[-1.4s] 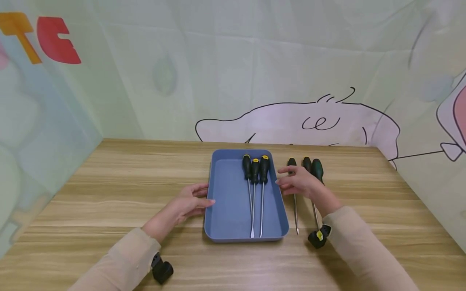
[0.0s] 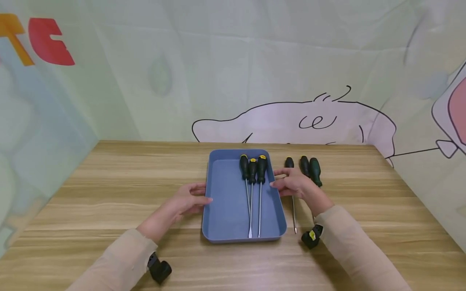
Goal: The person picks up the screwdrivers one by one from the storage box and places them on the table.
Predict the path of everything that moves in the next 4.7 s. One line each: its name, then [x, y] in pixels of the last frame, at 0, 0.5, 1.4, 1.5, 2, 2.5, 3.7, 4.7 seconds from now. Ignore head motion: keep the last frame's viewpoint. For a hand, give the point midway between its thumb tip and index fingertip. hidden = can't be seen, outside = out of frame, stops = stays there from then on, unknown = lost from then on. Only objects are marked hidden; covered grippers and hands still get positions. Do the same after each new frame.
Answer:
left hand: [202, 192] [198, 185] [206, 171] [207, 170] [219, 167] [226, 166] [236, 171] [240, 173]

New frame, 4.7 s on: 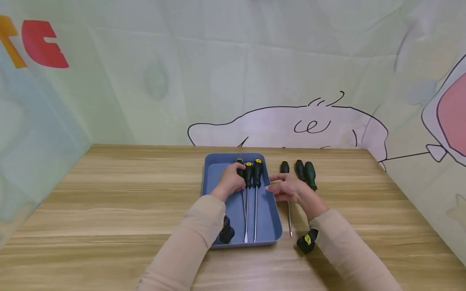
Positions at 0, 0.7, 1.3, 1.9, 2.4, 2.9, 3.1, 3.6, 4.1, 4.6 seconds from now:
black and yellow flathead screwdriver: [242, 189] [242, 190] [239, 190] [243, 188] [242, 187] [238, 186] [235, 187] [229, 185] [222, 185] [217, 185]
left hand: [236, 177] [236, 177] [234, 176] [236, 173] [233, 172] [229, 172] [227, 173] [221, 171] [214, 172] [209, 173]

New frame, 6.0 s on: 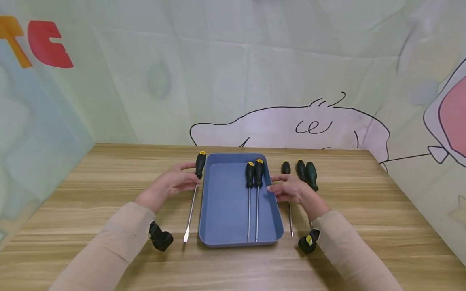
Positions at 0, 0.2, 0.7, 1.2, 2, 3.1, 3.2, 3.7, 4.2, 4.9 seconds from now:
black and yellow flathead screwdriver: [197, 185] [194, 186] [187, 188] [186, 189] stops
left hand: [190, 173] [188, 173] [181, 175] [180, 178] [181, 180] [185, 174] [186, 174] [194, 169] [198, 168] [207, 167]

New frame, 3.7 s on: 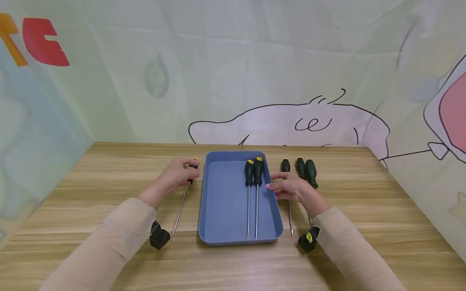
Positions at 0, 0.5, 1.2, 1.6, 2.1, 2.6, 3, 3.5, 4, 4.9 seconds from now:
left hand: [193, 168] [197, 166] [206, 166] [210, 166] [215, 166] [219, 165] [223, 167] [230, 169] [236, 172] [240, 176]

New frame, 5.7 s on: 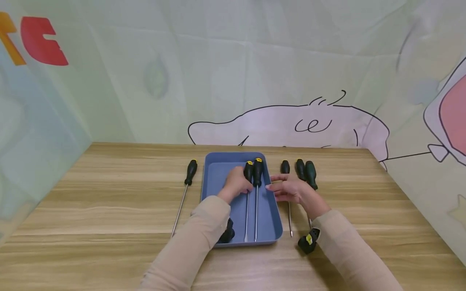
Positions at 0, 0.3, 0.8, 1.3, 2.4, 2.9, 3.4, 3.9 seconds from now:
black and yellow flathead screwdriver: [248, 192] [247, 192] [246, 190] [243, 189] [240, 185] [236, 182] [230, 183] [223, 183]
left hand: [241, 182] [240, 179] [239, 179] [236, 177] [232, 171] [229, 168] [224, 168] [217, 169]

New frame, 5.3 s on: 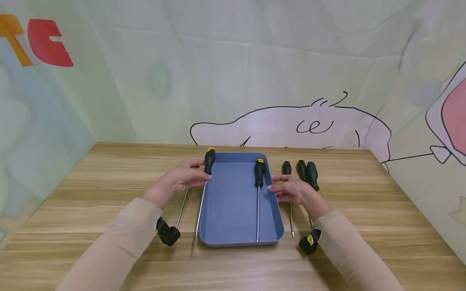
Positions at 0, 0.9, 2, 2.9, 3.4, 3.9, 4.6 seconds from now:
black and yellow flathead screwdriver: [205, 183] [190, 183] [177, 186] [177, 189] stops
left hand: [201, 170] [185, 170] [172, 174] [172, 178] [173, 179] [171, 179] [171, 169]

